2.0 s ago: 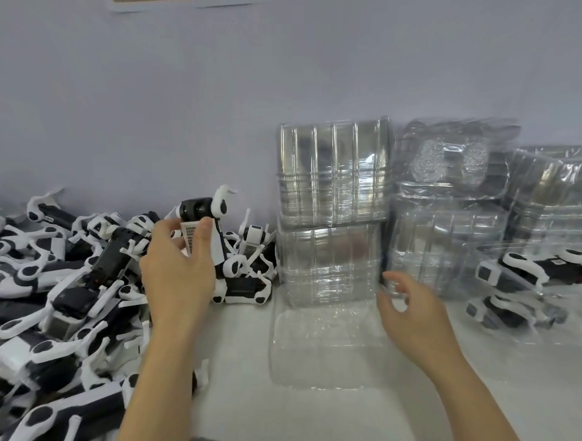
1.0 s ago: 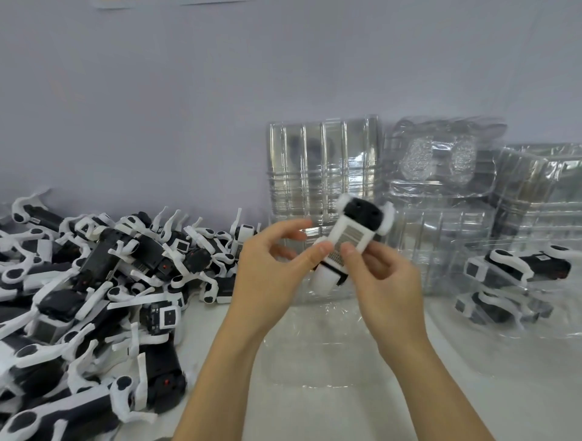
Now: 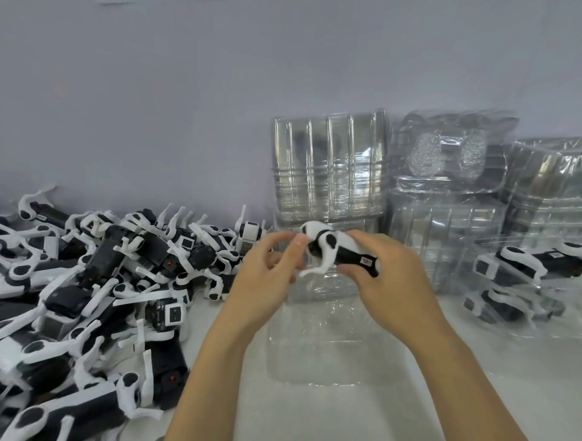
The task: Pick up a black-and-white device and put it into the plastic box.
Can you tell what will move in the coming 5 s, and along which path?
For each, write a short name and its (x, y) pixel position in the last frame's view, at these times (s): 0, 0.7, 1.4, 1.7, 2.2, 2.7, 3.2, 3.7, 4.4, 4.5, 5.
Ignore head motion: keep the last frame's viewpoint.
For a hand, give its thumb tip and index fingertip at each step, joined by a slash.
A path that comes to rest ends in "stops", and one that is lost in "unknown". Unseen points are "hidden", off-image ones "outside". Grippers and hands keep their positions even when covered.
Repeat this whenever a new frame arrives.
black-and-white robot dog toy: (340, 251) (320, 277) (321, 296) (321, 299) (308, 300) (308, 302) (308, 303) (310, 304) (307, 309) (307, 312) (303, 310)
left hand: (304, 236)/(305, 238) (294, 303)/(289, 281) (293, 306)/(292, 279) (290, 310)/(291, 277) (279, 283)/(285, 283) (275, 284)/(282, 282) (274, 288)/(279, 280) (275, 291)/(280, 282) (276, 311)/(283, 286) (276, 312)/(283, 286) (273, 314)/(281, 287)
right hand: (338, 265)/(335, 243) (321, 289)/(307, 274) (326, 307)/(313, 291) (326, 308)/(312, 291) (313, 309)/(301, 297) (311, 306)/(304, 291) (315, 306)/(307, 296) (313, 307)/(303, 293) (314, 309)/(298, 296) (312, 311)/(300, 296) (272, 304)/(292, 309)

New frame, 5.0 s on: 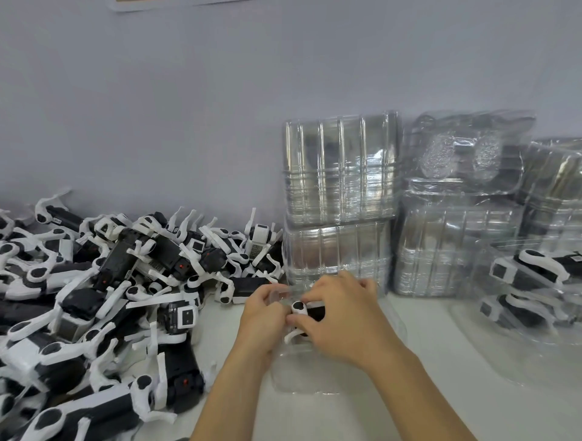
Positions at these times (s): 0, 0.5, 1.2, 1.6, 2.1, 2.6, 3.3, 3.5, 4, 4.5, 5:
black-and-white robot dog toy: (315, 314) (315, 316) (327, 315) (329, 315) (328, 317) (330, 316) (319, 316) (319, 317) (325, 317) stops
left hand: (284, 318)/(292, 290) (290, 314)/(293, 289) (303, 296)/(293, 286) (305, 298)/(292, 285) (304, 294)/(292, 284) (304, 294)/(292, 283) (286, 286)/(292, 287) (293, 290)/(293, 288) (299, 296)/(294, 287) (306, 293)/(294, 285) (306, 293)/(293, 284)
right hand: (284, 308)/(304, 313) (290, 313)/(304, 308) (330, 300)/(331, 289) (348, 306)/(354, 299) (350, 298)/(353, 302) (350, 303)/(358, 302) (297, 310)/(298, 301) (298, 310)/(298, 302) (338, 308)/(332, 310) (348, 300)/(337, 298) (342, 299)/(348, 298)

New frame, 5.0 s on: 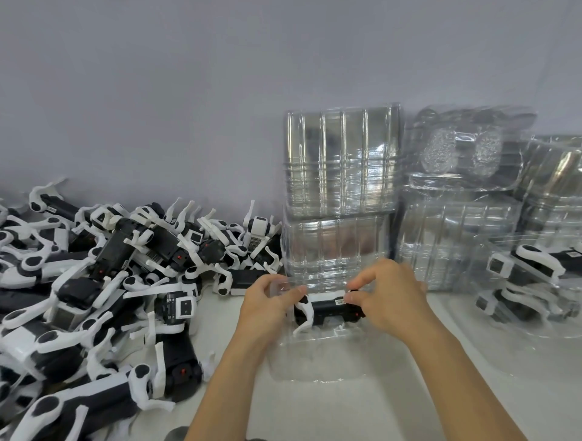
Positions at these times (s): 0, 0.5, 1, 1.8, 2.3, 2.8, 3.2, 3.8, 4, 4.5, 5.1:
black-and-white robot dog toy: (327, 307) (324, 306) (326, 308) (329, 306) (341, 307) (336, 305) (325, 304) (325, 304) (325, 304) (324, 307) (327, 309)
left hand: (304, 285)/(292, 276) (287, 279)/(291, 278) (309, 292)/(293, 278) (308, 285)/(294, 271) (318, 316)/(366, 315) (317, 300)/(347, 282) (304, 283)/(312, 274) (300, 283)/(309, 272) (301, 283)/(308, 272) (304, 285)/(310, 275) (304, 289)/(301, 274)
right hand: (340, 291)/(346, 291) (311, 302)/(300, 297) (330, 280)/(318, 281) (346, 283)/(355, 274) (346, 292)/(352, 272) (345, 290)/(350, 276) (309, 321)/(334, 267) (315, 322)/(340, 262) (305, 324)/(340, 263) (319, 310)/(339, 262) (346, 291)/(343, 267)

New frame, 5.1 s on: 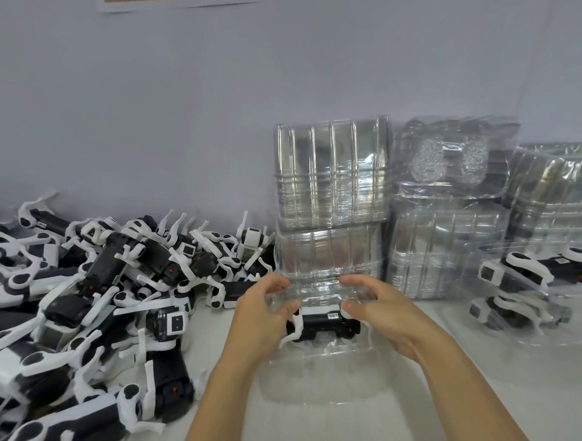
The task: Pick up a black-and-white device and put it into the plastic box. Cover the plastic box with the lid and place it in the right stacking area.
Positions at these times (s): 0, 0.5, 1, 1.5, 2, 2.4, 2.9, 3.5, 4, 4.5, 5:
black-and-white robot dog toy: (321, 321) (324, 324) (325, 323) (329, 291) (267, 231) (262, 232) (271, 239) (287, 251) (297, 256) (300, 256) (319, 246)
transparent plastic box: (322, 346) (325, 346) (326, 343) (342, 308) (251, 245) (247, 243) (253, 247) (266, 257) (278, 265) (282, 266) (335, 263)
left hand: (297, 300)/(294, 286) (357, 362)/(342, 302) (348, 378)/(338, 308) (348, 326)/(339, 278) (219, 228)/(256, 226) (213, 231)/(257, 232) (229, 237)/(262, 231) (247, 246)/(278, 243) (258, 253)/(282, 249) (269, 245)/(286, 247) (351, 283)/(328, 229)
right hand: (339, 302)/(336, 277) (337, 296)/(335, 276) (347, 286)/(341, 274) (408, 241)/(392, 236) (299, 260)/(296, 246) (288, 269)/(285, 252) (289, 282)/(292, 269) (307, 234)/(312, 238) (311, 234)/(308, 215) (315, 237)/(316, 219) (405, 211)/(381, 220)

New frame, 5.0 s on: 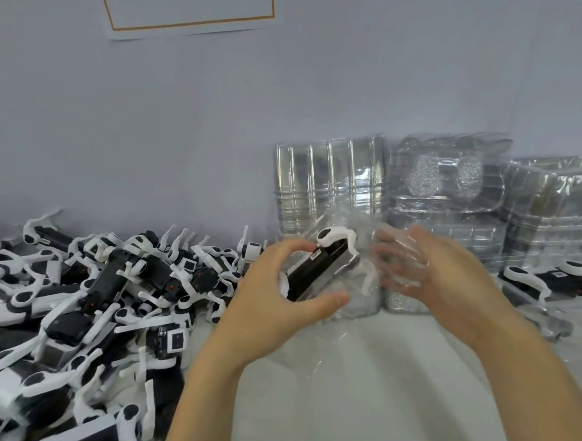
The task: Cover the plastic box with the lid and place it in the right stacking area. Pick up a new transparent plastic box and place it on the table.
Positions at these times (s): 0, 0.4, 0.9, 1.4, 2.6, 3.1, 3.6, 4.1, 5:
black-and-white robot dog toy: (318, 264) (358, 283) (387, 249) (370, 271) outside (566, 235) stops
transparent plastic box: (335, 280) (364, 293) (379, 261) (370, 286) (570, 245) (558, 253) stops
left hand: (349, 301)/(327, 247) (393, 346)/(368, 259) (360, 244)/(310, 201) (316, 263)/(319, 276) (487, 206)/(448, 218) (483, 229)/(469, 242) (496, 225)/(454, 229) (484, 224)/(456, 238) (350, 160)/(329, 151)
right hand: (402, 227)/(379, 236) (381, 243)/(374, 254) (425, 236)/(432, 213) (411, 246)/(415, 222) outside outside outside outside (369, 168)/(379, 133)

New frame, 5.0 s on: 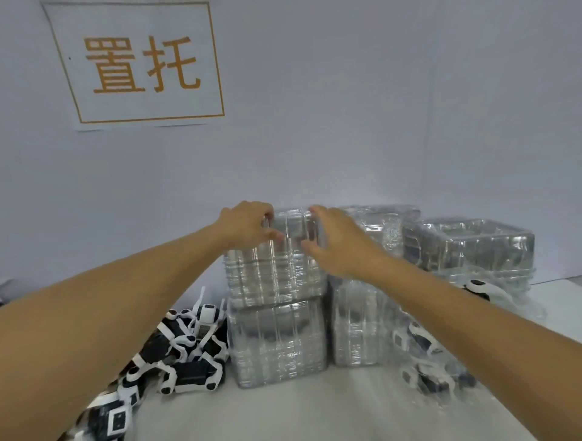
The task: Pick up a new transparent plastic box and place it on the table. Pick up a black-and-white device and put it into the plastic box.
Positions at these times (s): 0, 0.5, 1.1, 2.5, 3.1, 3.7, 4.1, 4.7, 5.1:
transparent plastic box: (275, 246) (270, 246) (270, 244) (252, 214) (242, 351) (264, 412) (278, 424) (288, 429) (279, 430)
black-and-white robot dog toy: (193, 375) (193, 375) (193, 375) (193, 375) (193, 375) (193, 375) (193, 375) (192, 391) (185, 357)
left hand: (288, 233)/(271, 224) (278, 214)/(269, 226) (279, 211)/(275, 218) (260, 259)/(252, 249) (173, 350)/(191, 338) (212, 392)/(217, 381) (183, 383)/(179, 374) (177, 379)/(187, 367) (161, 337)/(175, 328)
right hand: (300, 242)/(309, 210) (281, 249)/(306, 246) (283, 247)/(307, 246) (300, 209)/(313, 206) (283, 338)/(292, 306) (302, 374)/(304, 355) (310, 372)/(316, 367) (317, 372)/(323, 375) (312, 369)/(315, 359)

